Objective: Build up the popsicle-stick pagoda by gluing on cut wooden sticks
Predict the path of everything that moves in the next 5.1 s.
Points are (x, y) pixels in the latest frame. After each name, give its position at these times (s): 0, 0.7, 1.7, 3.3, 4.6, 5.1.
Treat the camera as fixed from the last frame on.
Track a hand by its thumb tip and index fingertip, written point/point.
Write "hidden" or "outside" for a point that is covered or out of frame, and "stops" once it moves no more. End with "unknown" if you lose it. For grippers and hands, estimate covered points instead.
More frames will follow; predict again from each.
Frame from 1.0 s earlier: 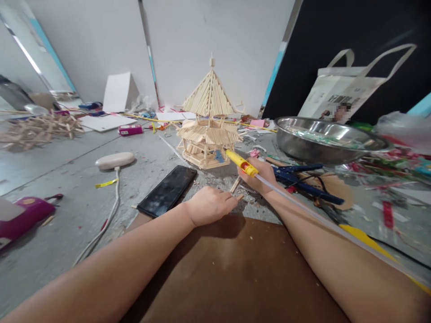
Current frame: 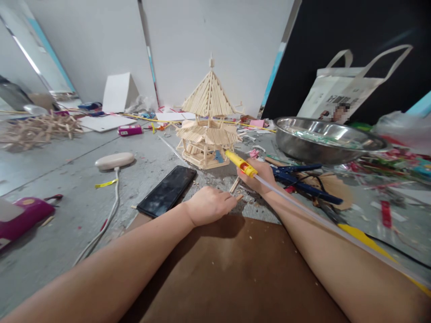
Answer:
yellow hot glue gun: (242, 164) (241, 164) (242, 164) (236, 167) (356, 192) (356, 192)
short cut wooden stick: hidden hidden hidden hidden (212, 157) (220, 150)
left hand: (232, 203)/(236, 200) (233, 204)/(236, 200) (233, 204)/(237, 200) (233, 203)/(230, 203) (211, 159)/(212, 161) (212, 152)/(212, 153)
right hand: (238, 169)/(244, 171) (238, 169)/(243, 171) (239, 169)/(244, 171) (233, 172)/(237, 172) (343, 160)/(355, 176) (232, 154)/(229, 155)

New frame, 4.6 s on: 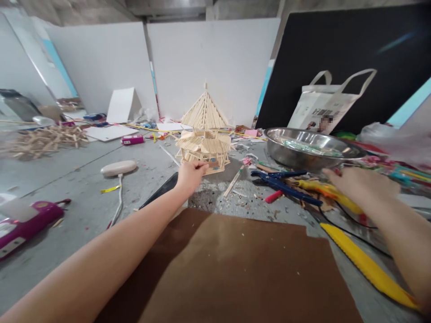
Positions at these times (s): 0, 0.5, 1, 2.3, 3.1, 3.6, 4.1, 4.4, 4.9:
short cut wooden stick: (207, 164) (215, 158) stops
left hand: (207, 166)/(208, 167) (207, 159)/(208, 161) (208, 157)/(209, 158) (208, 156)/(208, 159) (209, 156)/(210, 158) (208, 156)/(210, 159) (207, 157)/(204, 162) (206, 156)/(196, 159) (207, 155)/(200, 165)
right hand: (320, 167)/(332, 181) (226, 161)/(223, 162) (218, 158)/(216, 158) (218, 155)/(217, 158) (218, 155)/(216, 156) (217, 155)/(215, 157) (220, 154)/(220, 158) (218, 154)/(220, 165) (217, 153)/(218, 165)

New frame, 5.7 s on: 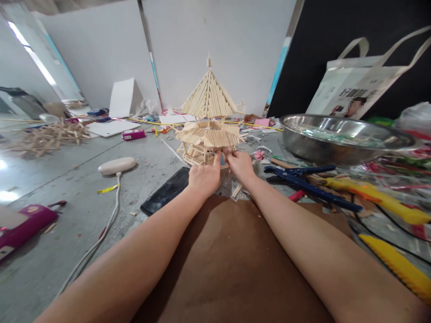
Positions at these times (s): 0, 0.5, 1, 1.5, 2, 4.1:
right hand: (223, 148)/(225, 163) (226, 148)/(225, 162) (223, 148)/(224, 163) (226, 148)/(225, 162) (224, 148)/(222, 164) (254, 204)/(252, 208)

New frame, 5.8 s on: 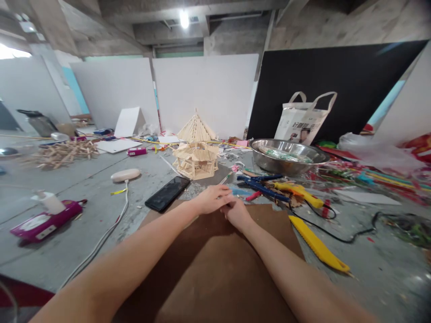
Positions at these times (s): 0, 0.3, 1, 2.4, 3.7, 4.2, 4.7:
wooden stick pagoda: (197, 150) (197, 150) hidden (195, 148) hidden hidden (182, 142)
left hand: (230, 196)/(233, 194) (211, 182)/(213, 182) unknown

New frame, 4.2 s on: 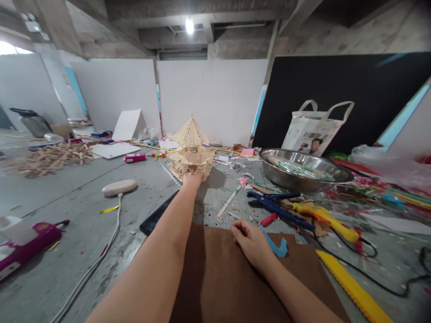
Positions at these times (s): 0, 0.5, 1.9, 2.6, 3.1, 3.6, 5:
pair of wooden chopsticks: (230, 200) (230, 200) (230, 200) (230, 200) (232, 200) (225, 202) (248, 209)
clear chopstick wrapper with green print: (232, 197) (232, 197) (232, 197) (232, 197) (233, 197) (227, 200) (245, 214)
right hand: (232, 228)/(231, 233) (233, 227)/(231, 230) (237, 227)/(234, 229) (243, 224)/(241, 227) (240, 227)/(237, 220) (238, 227)/(237, 227) (236, 233)/(228, 234)

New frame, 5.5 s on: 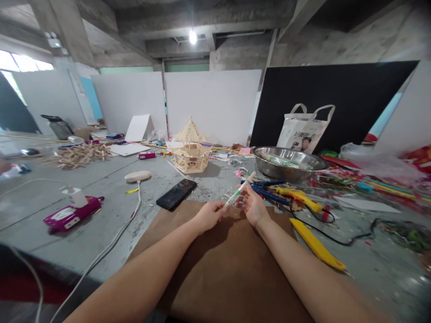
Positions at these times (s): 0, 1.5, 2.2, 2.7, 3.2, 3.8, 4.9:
pair of wooden chopsticks: (239, 191) (251, 189) (224, 186) (230, 195) (226, 189) (233, 204) (242, 199)
clear chopstick wrapper with green print: (236, 195) (182, 159) hidden hidden hidden hidden hidden
left hand: (228, 208)/(229, 214) (182, 179)/(185, 177) (214, 199)/(212, 205) (217, 206)/(214, 210) (215, 203)/(211, 208) (220, 214)/(215, 214) (228, 209)/(225, 213)
right hand: (246, 185)/(240, 187) (278, 185)/(267, 187) (215, 215)/(212, 208) (229, 189)/(229, 181) (220, 194)/(219, 187) (235, 222)/(230, 211) (237, 198)/(238, 201)

